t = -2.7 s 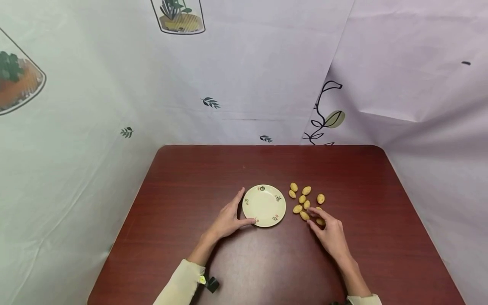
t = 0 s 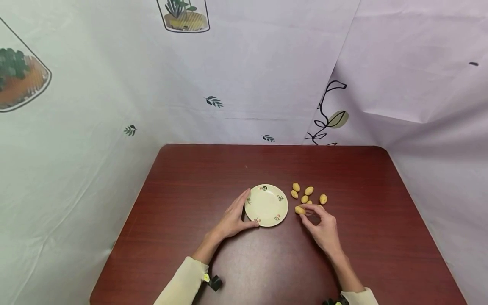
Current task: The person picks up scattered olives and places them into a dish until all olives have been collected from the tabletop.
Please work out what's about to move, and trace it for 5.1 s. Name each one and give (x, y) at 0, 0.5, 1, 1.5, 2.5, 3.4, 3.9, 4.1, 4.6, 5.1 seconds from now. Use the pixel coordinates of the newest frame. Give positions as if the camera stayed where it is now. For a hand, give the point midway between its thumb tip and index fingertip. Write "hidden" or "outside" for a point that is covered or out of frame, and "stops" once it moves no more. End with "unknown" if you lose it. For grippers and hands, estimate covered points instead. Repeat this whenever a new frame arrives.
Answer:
yellow olive: (301, 210) (295, 209) (288, 207) (279, 206) (259, 206) (255, 207) stops
right hand: (298, 213) (293, 213) (287, 211) (276, 209) (255, 209) (250, 210) (250, 211) (251, 211) (253, 207) (252, 207)

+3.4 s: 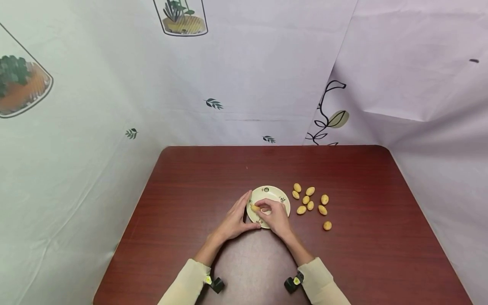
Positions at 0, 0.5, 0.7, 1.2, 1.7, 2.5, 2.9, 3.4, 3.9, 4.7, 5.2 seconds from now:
right hand: (251, 211) (251, 212) (252, 212) (253, 208) (253, 208) (260, 201) (269, 202) (284, 201) (302, 204) (326, 218) (327, 224)

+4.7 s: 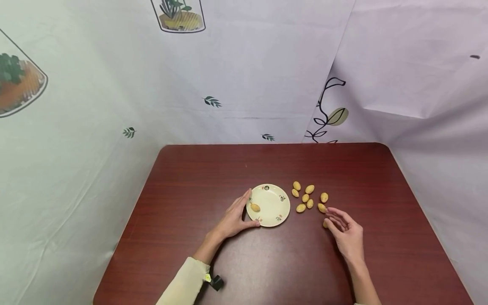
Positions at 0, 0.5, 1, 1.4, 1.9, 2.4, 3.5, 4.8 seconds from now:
yellow olive: (326, 224) (326, 222) (323, 222) (323, 222) (324, 221) (324, 220) (307, 203) (263, 197)
right hand: (326, 216) (327, 222) (326, 223) (324, 222) (324, 222) (325, 221) (307, 204) (260, 198)

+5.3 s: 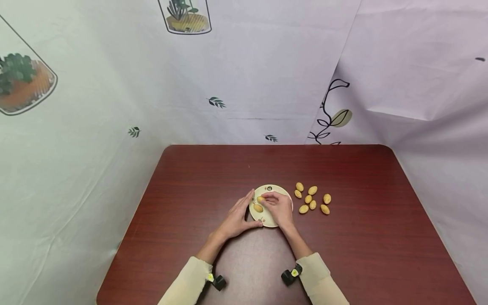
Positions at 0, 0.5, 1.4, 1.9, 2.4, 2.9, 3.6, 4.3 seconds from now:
right hand: (258, 201) (257, 202) (259, 203) (258, 203) (259, 203) (259, 200) (312, 183) (331, 205)

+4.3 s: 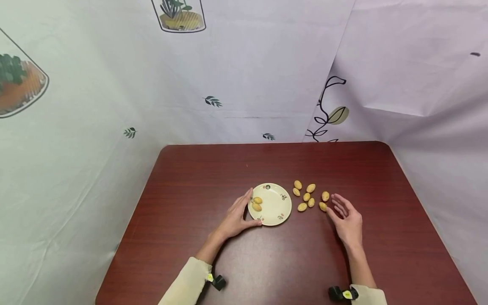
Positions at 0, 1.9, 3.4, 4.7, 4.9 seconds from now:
yellow olive: (323, 207) (324, 206) (283, 192) (262, 195) (262, 195)
right hand: (329, 203) (326, 207) (282, 193) (259, 195) (258, 195)

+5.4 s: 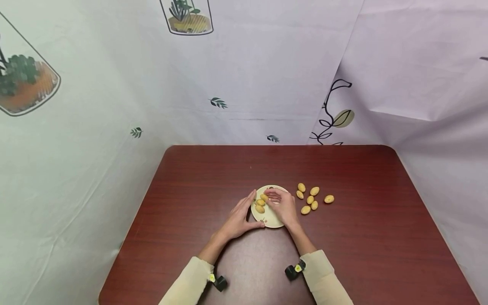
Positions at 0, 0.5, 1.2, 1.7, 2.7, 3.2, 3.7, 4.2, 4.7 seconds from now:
right hand: (262, 198) (262, 197) (266, 195) (282, 189) (308, 200) (306, 209) (302, 212) stops

